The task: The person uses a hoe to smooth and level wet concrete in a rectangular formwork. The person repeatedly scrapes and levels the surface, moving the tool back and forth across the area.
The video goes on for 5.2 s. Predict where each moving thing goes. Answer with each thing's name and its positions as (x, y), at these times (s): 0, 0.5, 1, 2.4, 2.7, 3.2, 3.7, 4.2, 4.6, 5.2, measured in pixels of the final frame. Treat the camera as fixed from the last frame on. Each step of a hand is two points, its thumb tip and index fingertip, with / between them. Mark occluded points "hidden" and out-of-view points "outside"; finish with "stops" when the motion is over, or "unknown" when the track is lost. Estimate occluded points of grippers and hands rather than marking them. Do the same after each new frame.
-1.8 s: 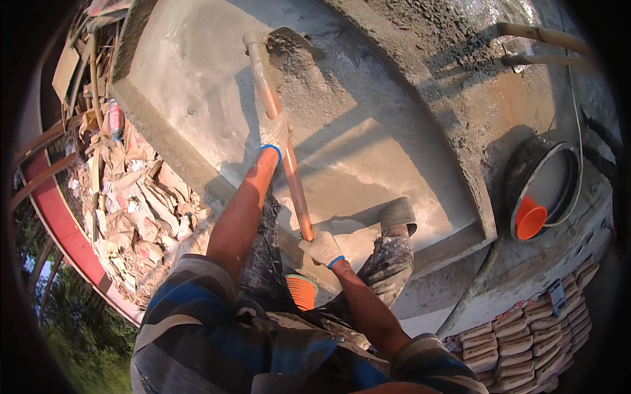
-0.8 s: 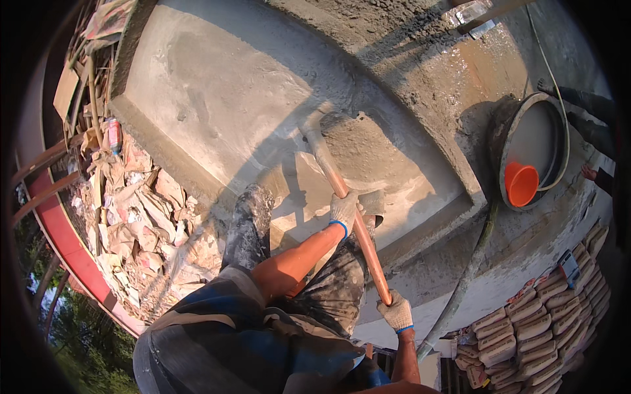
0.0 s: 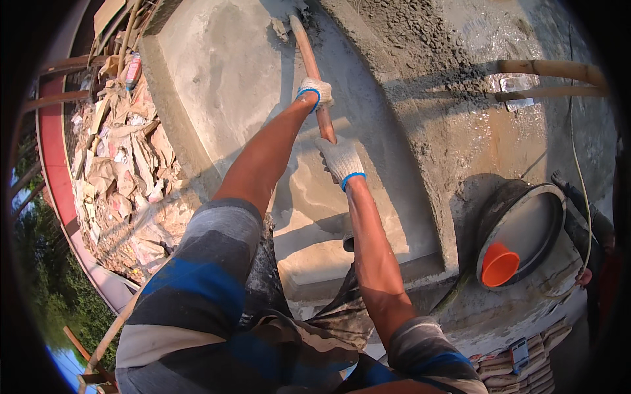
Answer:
wooden-handled hoe: (310, 61) (304, 109) (274, 195) (339, 164) (295, 226) (258, 217) (195, 179) (205, 200) (200, 204) (194, 221)
left hand: (329, 93)/(323, 91) (319, 152)/(317, 149) (281, 246)/(275, 241) (338, 199)/(341, 193) (305, 253)/(302, 253) (245, 193)/(247, 196) (155, 204)/(157, 204) (193, 261)/(198, 254) (178, 260)/(183, 253) (149, 226)/(154, 225)
right hand: (318, 139)/(323, 150) (296, 201)/(303, 210) (236, 301)/(253, 301) (312, 236)/(310, 242) (250, 294)/(257, 297) (322, 322)/(329, 319) (424, 307)/(434, 298) (418, 284)/(420, 279) (446, 286)/(447, 276) (431, 286)/(431, 282)

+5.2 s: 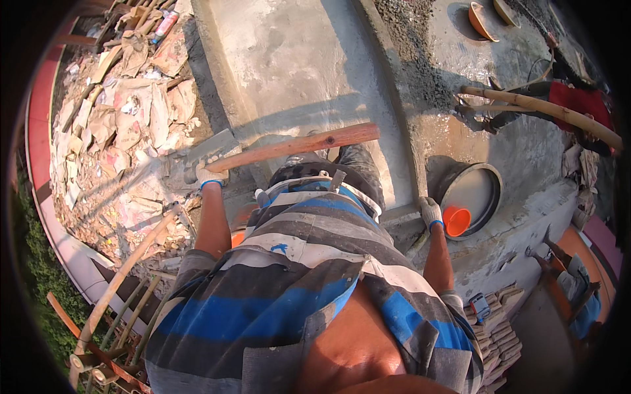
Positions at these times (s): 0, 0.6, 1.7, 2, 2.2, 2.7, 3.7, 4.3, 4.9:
wooden-handled hoe: (254, 155) (282, 149) (273, 133) (257, 120) (243, 105) (231, 81) (206, 48) (192, 16) outside
left hand: (202, 157)/(210, 155) (229, 156)/(234, 156) (245, 170)/(249, 164) (224, 161)/(230, 155) (209, 144)/(214, 137) (198, 113)/(203, 104) (182, 84)/(187, 80) (179, 71)/(185, 68) outside
right hand: (423, 201)/(421, 202) (430, 225)/(428, 229) outside (404, 35)/(407, 38) (389, 30)/(394, 37) outside outside outside outside

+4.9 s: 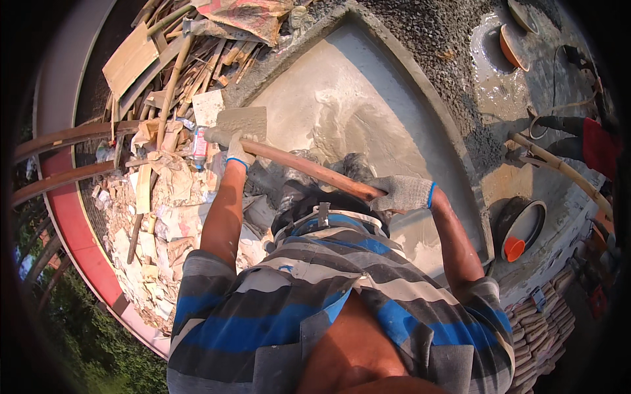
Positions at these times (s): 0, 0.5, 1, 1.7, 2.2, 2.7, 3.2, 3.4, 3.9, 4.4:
wooden-handled hoe: (271, 153) (342, 117) (345, 83) (338, 77) (330, 85) (325, 84) (346, 90) (337, 98) (310, 108) (326, 104)
left hand: (242, 131)/(246, 134) (331, 79)/(328, 83) (342, 104)/(337, 108) (334, 99)/(326, 102) (316, 104)/(310, 104) (319, 98)/(314, 94) (344, 96)/(339, 94) (329, 106)/(325, 105) (299, 122)/(294, 122) (313, 124)/(309, 125)
right hand: (373, 209)/(370, 199) (367, 221)/(368, 211) (322, 119)/(322, 126) (320, 94)/(312, 104) (293, 109)/(297, 113) (250, 117)/(254, 122) (281, 113)/(277, 118) (275, 123)/(271, 128) (267, 127)/(258, 135) (300, 120)/(291, 126)

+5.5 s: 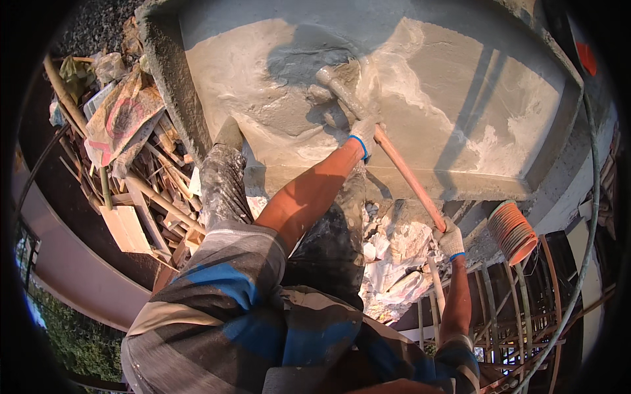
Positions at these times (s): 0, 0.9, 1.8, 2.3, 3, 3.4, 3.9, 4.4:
wooden-handled hoe: (372, 126) (211, 74) (234, 77) (244, 72) (230, 70) (234, 73) (230, 72) (234, 80)
left hand: (379, 118)/(378, 118) (213, 93)/(208, 103) (238, 86)/(235, 104) (237, 91)/(237, 110) (231, 89)/(228, 100) (237, 99)/(235, 112) (231, 96)/(229, 107) (253, 105)/(253, 121)
right hand: (435, 230)/(439, 223) (444, 216)/(446, 207) (433, 261)/(432, 260) (546, 227)/(544, 216) (449, 248)/(448, 244) (511, 228)/(509, 221) (510, 211)/(510, 199) (510, 111)/(511, 103)

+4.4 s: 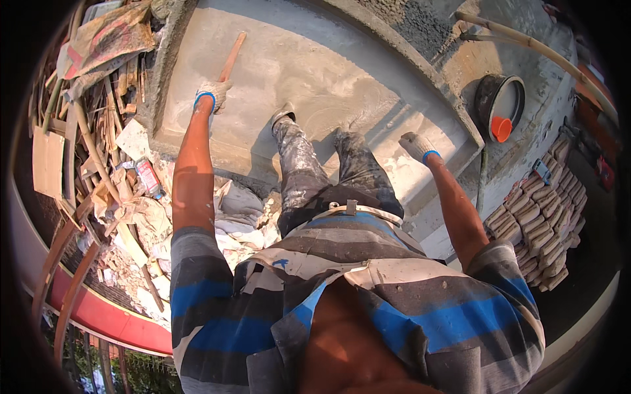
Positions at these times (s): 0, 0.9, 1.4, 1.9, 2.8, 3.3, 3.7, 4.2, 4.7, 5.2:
wooden-handled hoe: (231, 59) (251, 70) (281, 78) (293, 109) (213, 104) (214, 111) (211, 113) (223, 113) (231, 120) (262, 119)
left hand: (234, 82)/(226, 94) (294, 114)/(278, 122) (300, 88)/(312, 88) (304, 103)/(303, 105) (219, 102)/(220, 106) (213, 103)/(217, 107) (210, 107)/(212, 109) (226, 109)/(227, 111) (231, 109)/(230, 112) (257, 108)/(256, 111)
right hand: (398, 141)/(402, 138) (269, 102)/(274, 106) (344, 112)/(346, 105) (358, 143)/(361, 135) (274, 126)/(284, 127) (270, 130)/(278, 130) (257, 133)/(263, 139) (286, 138)/(292, 139) (288, 140)/(293, 143) (303, 148)/(311, 150)

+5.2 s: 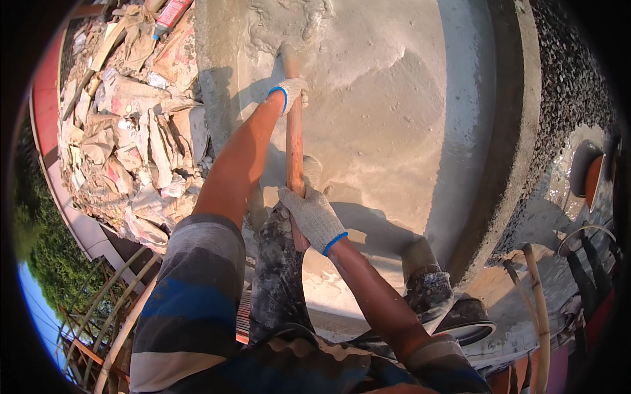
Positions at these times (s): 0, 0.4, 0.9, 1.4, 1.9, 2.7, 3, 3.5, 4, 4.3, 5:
wooden-handled hoe: (294, 98) (324, 142) (364, 253) (397, 184) (371, 234) (369, 266) (313, 164) (207, 85) (204, 97) (213, 82) (220, 97)
left hand: (308, 85)/(303, 87) (341, 137)/(333, 139) (418, 273)/(415, 269) (404, 187)/(397, 188) (397, 254)/(388, 255) (378, 261)/(371, 264) (322, 172)/(318, 175) (196, 104)/(198, 112) (200, 111)/(201, 117) (206, 94)/(205, 100) (229, 125)/(234, 124)
right hand: (280, 191)/(286, 202) (380, 286)/(380, 275) (439, 321)/(443, 314) (383, 325)/(387, 320) (367, 374)/(378, 365) (344, 380)/(350, 374) (348, 335)/(358, 318) (384, 337)/(388, 331) (424, 347)/(423, 336) (341, 349)/(340, 343) (512, 337)/(509, 326)

